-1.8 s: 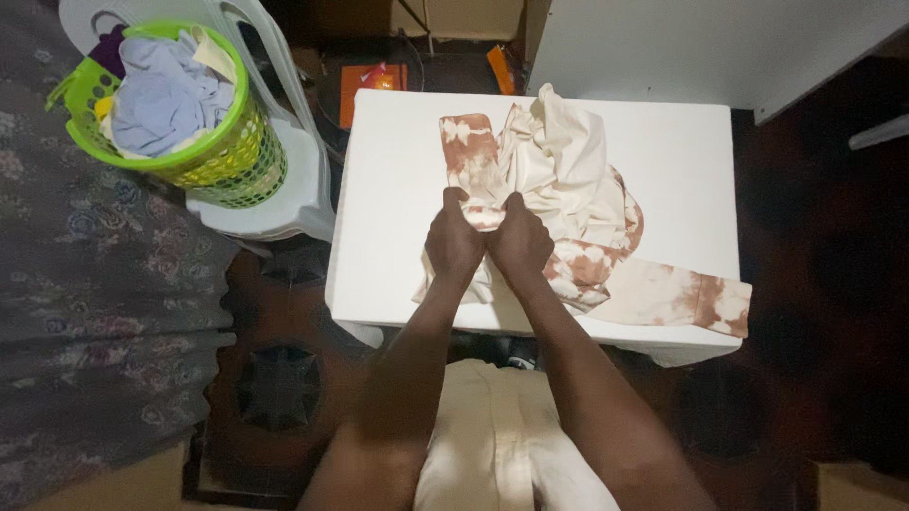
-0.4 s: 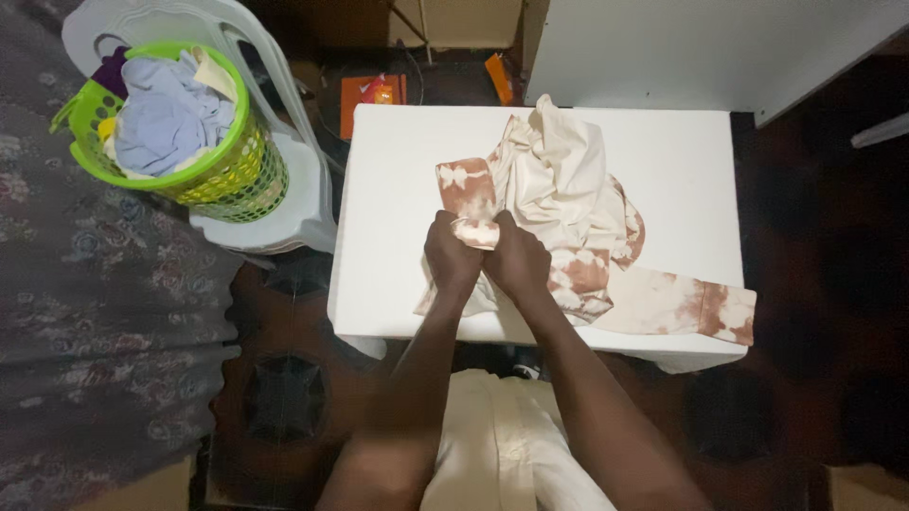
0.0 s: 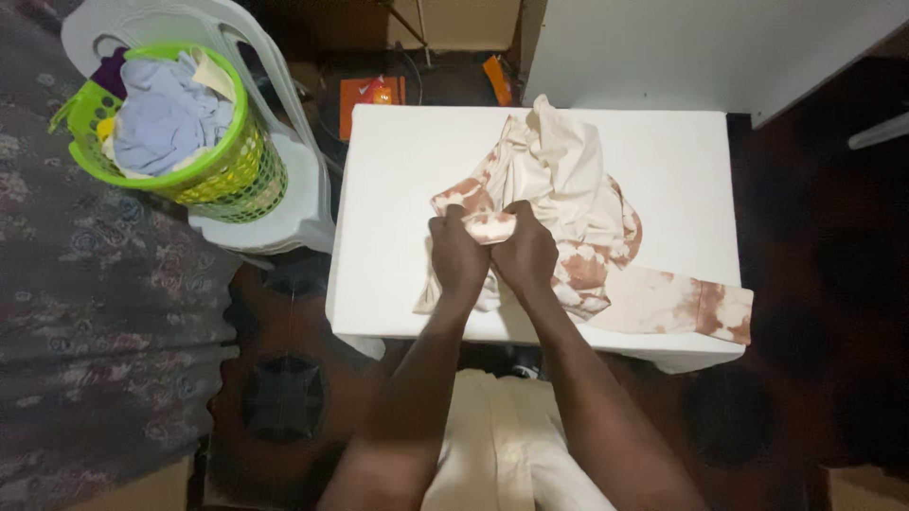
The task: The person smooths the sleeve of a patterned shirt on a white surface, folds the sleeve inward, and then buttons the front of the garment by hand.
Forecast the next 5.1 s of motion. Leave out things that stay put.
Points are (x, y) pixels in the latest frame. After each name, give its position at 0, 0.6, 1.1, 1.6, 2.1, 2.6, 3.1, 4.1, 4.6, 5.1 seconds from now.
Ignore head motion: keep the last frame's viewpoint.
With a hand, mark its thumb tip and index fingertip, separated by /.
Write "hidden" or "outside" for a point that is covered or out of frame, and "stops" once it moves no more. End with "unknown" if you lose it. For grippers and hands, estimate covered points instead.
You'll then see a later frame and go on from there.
cream and brown tie-dye shirt: (551, 210) (554, 208) (548, 205) (546, 206) (540, 185) (535, 187) (540, 196) (540, 203) (533, 193) (538, 209)
left hand: (488, 228)/(464, 208) (484, 235)/(476, 226) (478, 218)/(475, 201) (475, 221)/(467, 201) (477, 225)/(472, 198) (507, 226)/(489, 195) (468, 220)/(460, 195) (470, 224)/(458, 210) (501, 240)/(498, 228) (457, 239)/(479, 225)
right hand: (494, 234)/(508, 210) (505, 237)/(516, 211) (494, 238)/(507, 217) (496, 240)/(513, 216) (517, 214)/(523, 194) (528, 220)/(537, 204) (493, 238)/(506, 209) (489, 245)/(490, 224) (524, 221)/(533, 190) (484, 254)/(507, 215)

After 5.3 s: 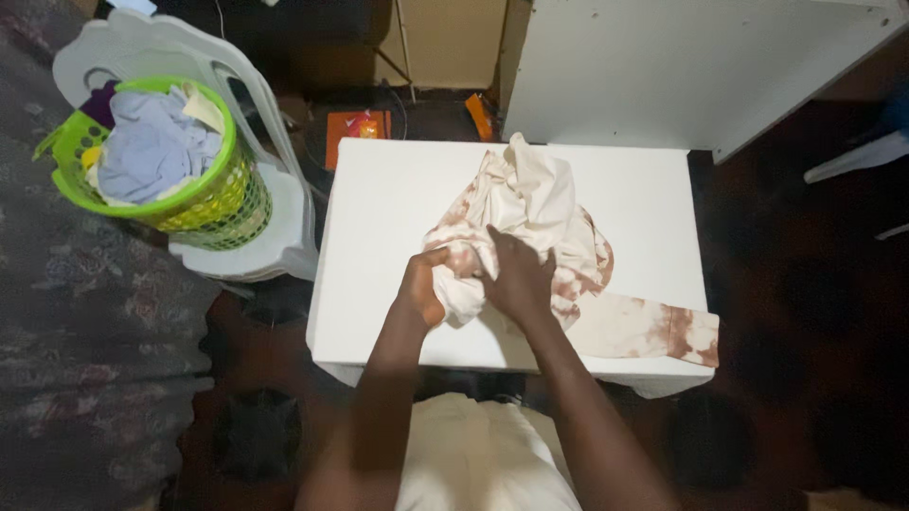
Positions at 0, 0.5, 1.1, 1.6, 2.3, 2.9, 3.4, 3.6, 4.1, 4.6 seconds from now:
cream and brown tie-dye shirt: (525, 224) (526, 217) (521, 228) (498, 222) (487, 226) (490, 232) (481, 232) (464, 246) (459, 256) (461, 246)
left hand: (447, 253)/(468, 246) (448, 233)/(475, 227) (462, 246)/(470, 239) (416, 221)/(419, 222) (400, 209)/(402, 213) (338, 206)/(334, 209) (280, 209)/(296, 196) (312, 250)/(257, 240) (335, 282)/(339, 261) (347, 264)/(344, 258)
right hand: (480, 276)/(495, 230) (495, 266)/(498, 219) (486, 258)/(489, 263) (533, 240)/(538, 240) (556, 261)/(561, 248) (647, 256)/(651, 240) (758, 263)/(782, 235) (696, 302)/(703, 268) (678, 298)/(675, 289) (703, 302)/(706, 293)

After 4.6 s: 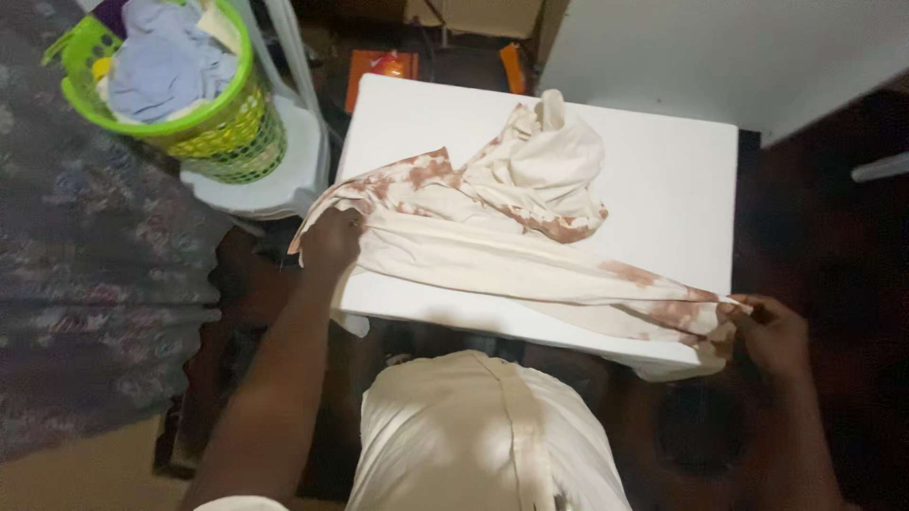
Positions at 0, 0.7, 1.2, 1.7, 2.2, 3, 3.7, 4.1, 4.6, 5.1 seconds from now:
cream and brown tie-dye shirt: (480, 220) (488, 243) (502, 249) (555, 78) (484, 153) (485, 166) (507, 166) (510, 165) (471, 167) (458, 164)
left hand: (361, 224)/(358, 217) (340, 246)/(339, 254) (370, 231)/(388, 235) outside (382, 239)/(382, 255) (491, 288)/(484, 283) (641, 381)/(655, 365) (649, 383)/(651, 363) (582, 364)/(569, 342) (404, 187)/(407, 178)
right hand: (729, 310)/(733, 301) (765, 360)/(746, 358) (755, 353)/(739, 351) outside (683, 368)/(670, 370) (684, 358)/(687, 339) (670, 383)/(668, 360) (680, 374)/(669, 361) (646, 381)/(664, 365) (646, 374)/(649, 372)

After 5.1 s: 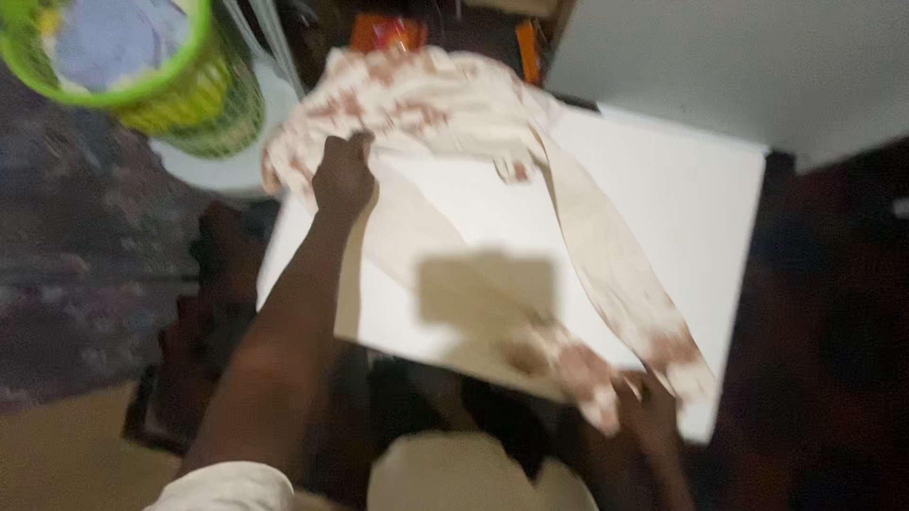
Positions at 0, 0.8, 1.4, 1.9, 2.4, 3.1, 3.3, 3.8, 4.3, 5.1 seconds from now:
cream and brown tie-dye shirt: (433, 131) (425, 97) (423, 93) (433, 107) (424, 98) (468, 91) (472, 100) (451, 78) (470, 73) (438, 78)
left hand: (362, 153)/(368, 142) (341, 86)/(348, 69) (284, 135)/(290, 131) (278, 84)/(289, 62) (334, 223)/(320, 225) (402, 132)/(413, 124) (406, 147)/(407, 123) (404, 156)/(413, 152) (439, 190)/(432, 118) (395, 157)/(408, 142)
right hand: (615, 380)/(620, 378) (662, 329)/(663, 335) (626, 360)/(644, 368) (724, 264)/(705, 267) (723, 261)/(731, 267) (387, 202)/(390, 219) (368, 214)/(363, 223) (431, 180)/(443, 176) (492, 185)/(541, 156) (413, 166)/(424, 140)

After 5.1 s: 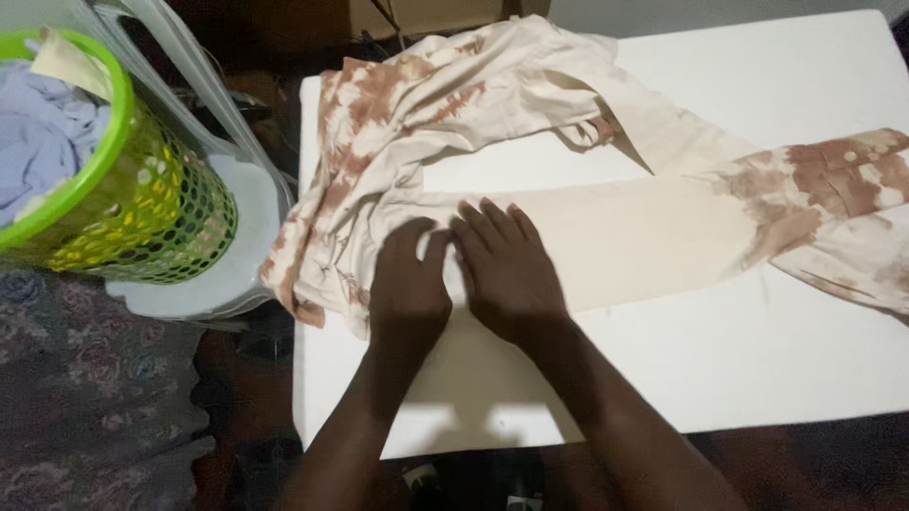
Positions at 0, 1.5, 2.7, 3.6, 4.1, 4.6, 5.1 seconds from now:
cream and brown tie-dye shirt: (462, 125) (520, 140) (555, 133) (552, 133) (547, 140) (547, 140) (524, 160)
left hand: (436, 263)/(447, 234) (492, 213)/(450, 209) (599, 302)/(549, 223) (602, 305)/(546, 225) (598, 321)/(543, 225) (585, 298)/(546, 228) (551, 275)/(535, 237)
right hand: (461, 263)/(461, 220) (519, 353)/(513, 352) (810, 213)/(825, 196) (801, 188)/(815, 184) (717, 209)/(737, 153) (728, 210)/(761, 177) (595, 351)/(579, 356)

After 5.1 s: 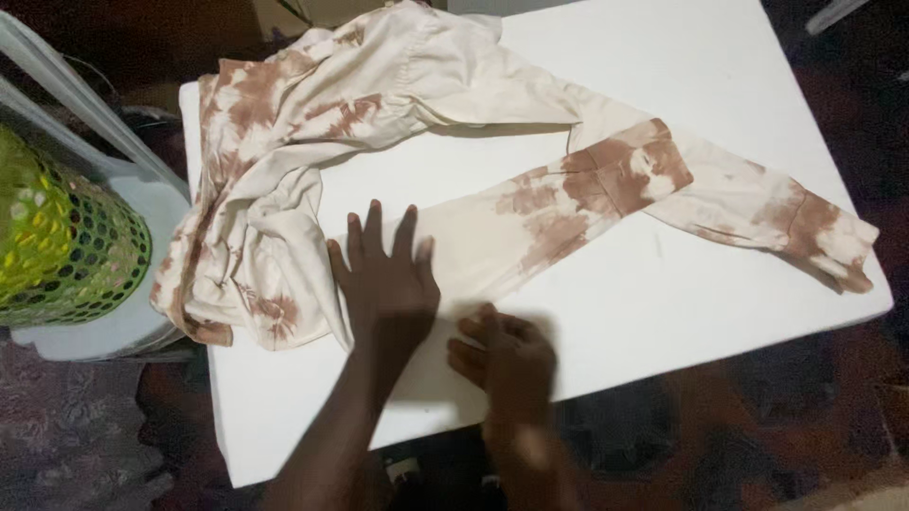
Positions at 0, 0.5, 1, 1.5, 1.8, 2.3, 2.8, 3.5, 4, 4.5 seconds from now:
cream and brown tie-dye shirt: (376, 128) (358, 121) (352, 125) (360, 115) (374, 117) (384, 111) (399, 108) stops
left hand: (429, 242)/(409, 206) (360, 220)/(338, 203) (419, 253)/(437, 241) (458, 317)/(404, 219) (456, 322)/(416, 229) (497, 252)/(480, 198) (503, 251)/(483, 195) (510, 246)/(486, 194) stops
right hand: (483, 308)/(474, 317) (384, 339)/(379, 358) (546, 205)/(563, 196) (530, 199)/(545, 148) (533, 196)/(550, 144) (565, 173)/(564, 137) (562, 202)/(556, 191) (583, 189)/(605, 168) (593, 176)/(601, 179) (563, 189)/(562, 176)

